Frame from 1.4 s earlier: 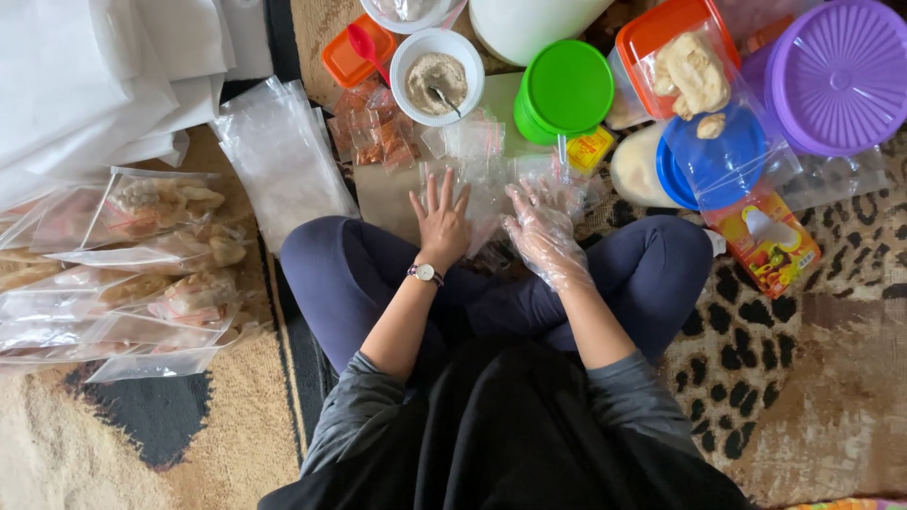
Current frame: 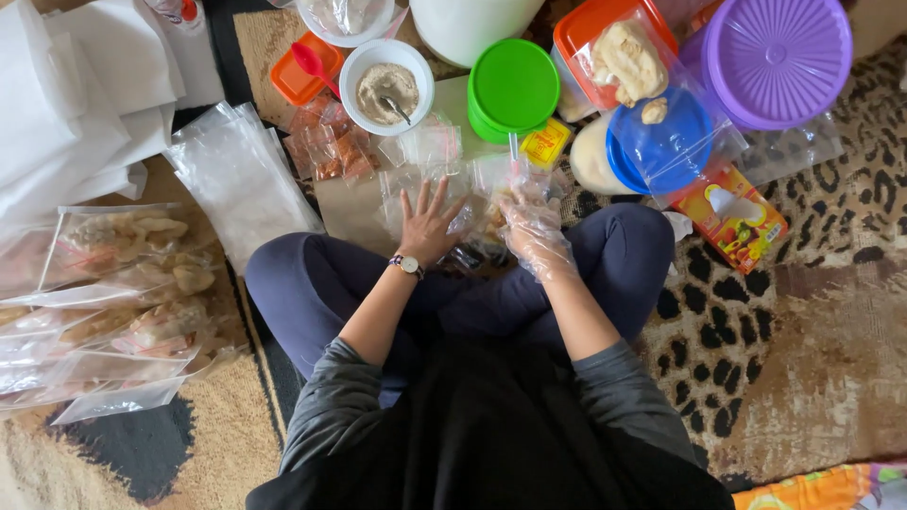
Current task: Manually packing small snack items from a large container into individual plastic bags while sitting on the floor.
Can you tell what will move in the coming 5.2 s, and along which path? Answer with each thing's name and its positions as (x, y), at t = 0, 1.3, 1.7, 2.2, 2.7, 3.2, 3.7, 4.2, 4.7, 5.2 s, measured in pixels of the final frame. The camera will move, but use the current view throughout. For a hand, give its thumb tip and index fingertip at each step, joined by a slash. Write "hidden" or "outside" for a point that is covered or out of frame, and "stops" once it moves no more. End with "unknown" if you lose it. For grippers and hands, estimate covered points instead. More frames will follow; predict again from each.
clear bag of nuts with yellow label: (506, 213) (474, 214) (494, 210) (500, 209) (493, 209) (483, 206) (485, 209) (487, 222) stops
left hand: (472, 230)/(465, 198) (348, 170)/(311, 148) (347, 171)/(316, 153) (451, 264)/(442, 226) (436, 242)/(424, 208) (352, 159)/(301, 130) (353, 162)/(302, 127) (428, 230)/(401, 184) (428, 248)/(409, 184) (468, 374)/(526, 330)
right hand: (498, 233)/(495, 201) (469, 227)/(465, 211) (471, 225)/(466, 209) (494, 196)/(510, 167) (491, 217)/(499, 179) (484, 227)/(488, 199) (481, 224)/(483, 199) (477, 231)/(479, 207) (455, 242)/(441, 197) (660, 372)/(591, 368)

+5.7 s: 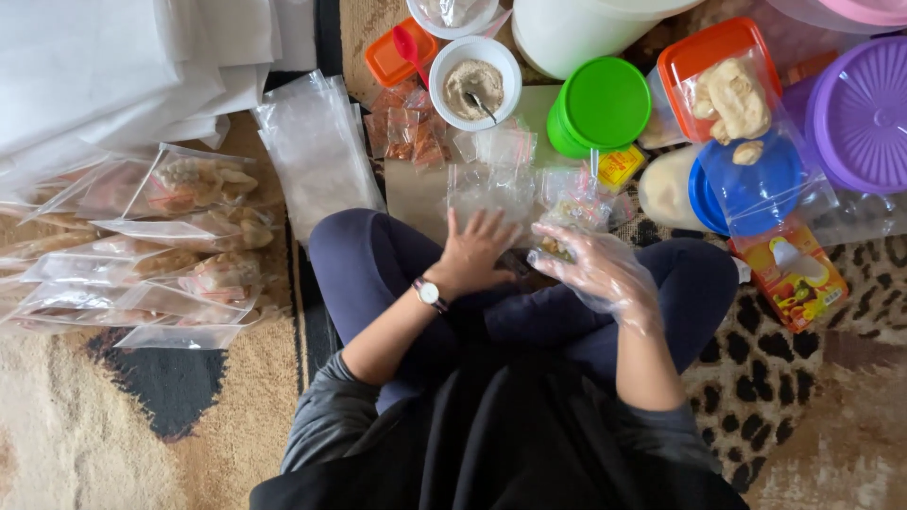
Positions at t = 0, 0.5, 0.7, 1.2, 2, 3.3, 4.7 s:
clear bag of nuts with yellow label: (567, 227) (554, 214) (554, 213) (565, 217) (577, 204) (573, 208) (570, 217)
left hand: (513, 285)/(517, 227) (424, 185)/(388, 132) (421, 177)/(385, 125) (465, 221)/(462, 166) (516, 275)/(523, 238) (526, 262)/(535, 228) (421, 147)/(385, 111)
right hand: (539, 268)/(535, 225) (497, 237)/(500, 209) (501, 236)/(505, 206) (545, 228)/(545, 209) (542, 230)/(544, 199) (600, 198)/(602, 175) (537, 229)/(552, 204)

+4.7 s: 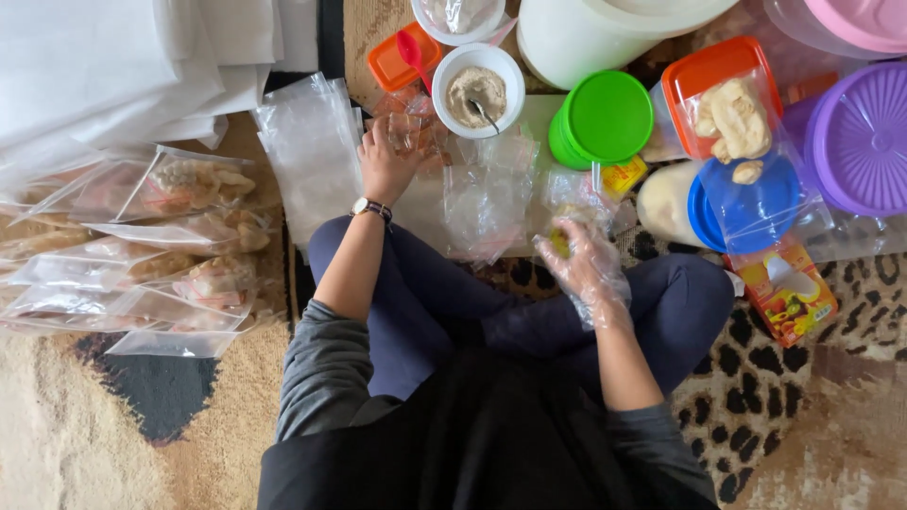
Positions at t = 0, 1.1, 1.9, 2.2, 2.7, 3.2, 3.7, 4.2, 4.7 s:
large empty clear zip bag: hidden hidden hidden hidden hidden hidden (150, 161) (229, 157) (481, 217)
left hand: (422, 154)/(386, 116) (433, 131)/(391, 95) (448, 213)/(457, 184) (374, 182)/(342, 150) (355, 154)/(280, 125) (344, 135)/(280, 106) (255, 129)/(252, 134) (215, 125)/(217, 132) (398, 184)/(405, 186)
right hand: (537, 242)/(552, 217) (519, 255)/(526, 238) (529, 247)/(532, 240) (528, 253)/(530, 245) (523, 255)/(527, 246) (521, 256)/(523, 248) (524, 258)/(525, 246) (531, 256)/(528, 244) (555, 316)/(572, 230)

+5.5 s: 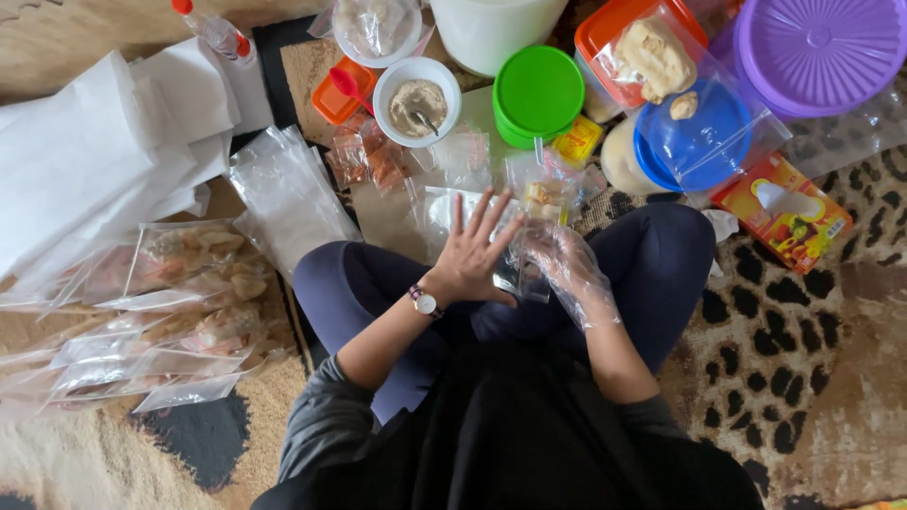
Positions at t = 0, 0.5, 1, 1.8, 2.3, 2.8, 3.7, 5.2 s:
large empty clear zip bag: (485, 241) (515, 252) (520, 266) (277, 182) (279, 184) (284, 197) stops
left hand: (513, 310)/(525, 212) (538, 316)/(543, 206) (538, 326)/(550, 229) (278, 239)/(344, 201) (294, 239)/(343, 231) (389, 248)/(374, 216) (447, 246)/(450, 206) (459, 189)/(444, 159)
right hand: (547, 232)/(532, 220) (559, 248)/(546, 224) (539, 256)/(527, 226) (559, 251)/(532, 226) (557, 247)/(535, 225) (597, 215)/(588, 221) (633, 219)/(630, 196) (472, 166)/(477, 148)

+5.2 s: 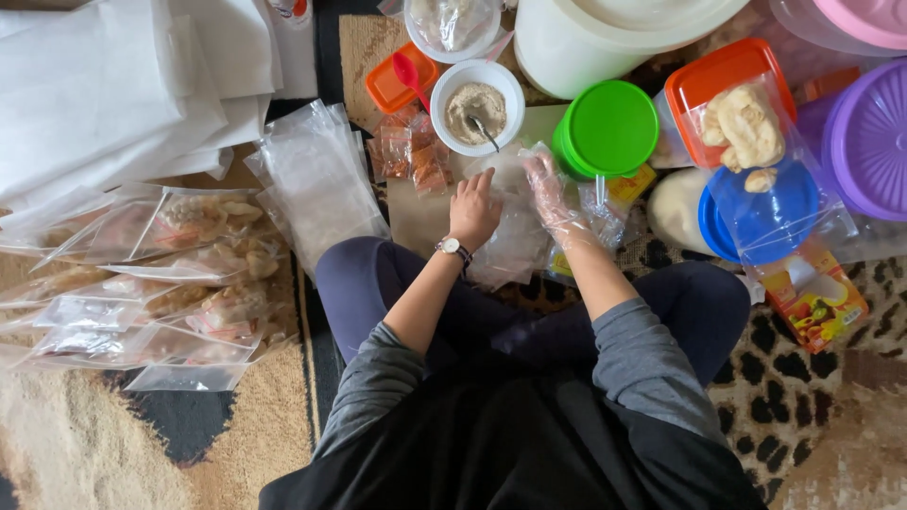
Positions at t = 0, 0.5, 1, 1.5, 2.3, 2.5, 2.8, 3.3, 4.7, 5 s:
small empty clear plastic bag: hidden hidden hidden (517, 163) (537, 274) (542, 272) (527, 254) (527, 243) (514, 251) (514, 249)
left hand: (500, 204)/(491, 170) (506, 198)/(500, 161) (509, 201)/(502, 171) (510, 202)/(503, 171) (520, 249)/(536, 268) (532, 268)/(533, 273) (513, 248)/(516, 254) (537, 260)/(507, 238) (509, 243)/(508, 247) (507, 242)/(507, 244)
right hand: (518, 183)/(527, 166) (527, 162)/(533, 165) (527, 178)/(518, 160) (526, 171)/(514, 169) (557, 258)/(563, 246) (558, 257)/(561, 240) (556, 247)/(566, 222) (531, 262)/(532, 260) (517, 272)/(519, 262) (520, 272)/(519, 262)

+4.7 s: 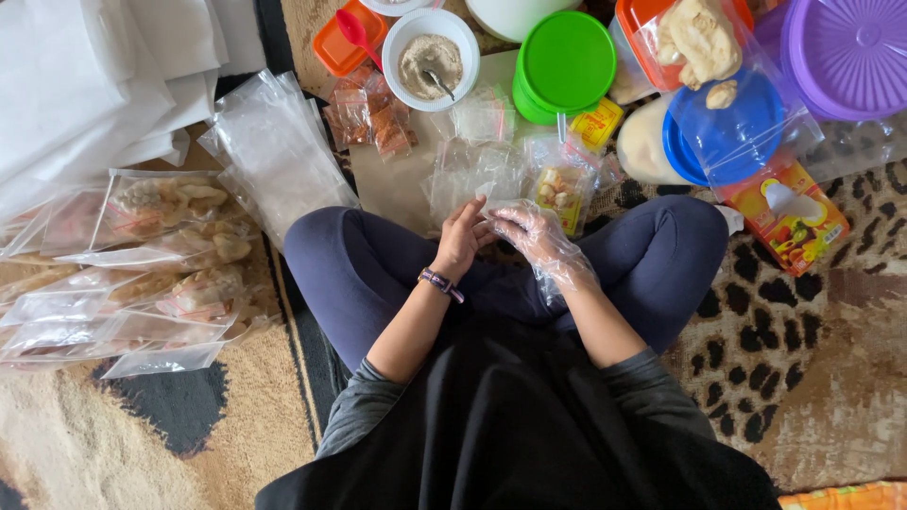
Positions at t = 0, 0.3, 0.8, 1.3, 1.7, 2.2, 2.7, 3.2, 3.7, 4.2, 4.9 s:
left hand: (481, 196)/(483, 202) (479, 196)/(482, 200) (481, 196)/(479, 196) (480, 196)/(471, 195) (484, 196)/(472, 195) (487, 196)/(472, 194) (491, 198)/(477, 195) (499, 203)/(479, 195) (498, 204)/(484, 194) (499, 209)/(483, 194) (504, 219)/(485, 200)
right hand: (489, 222)/(490, 211) (491, 221)/(490, 211) (491, 222)/(491, 208) (488, 223)/(490, 211) (490, 222)/(489, 213) (489, 223)/(488, 215) (494, 218)/(498, 218) (494, 217)/(504, 215) (494, 213)/(496, 200) (498, 218)/(501, 214) (501, 207)/(499, 206)

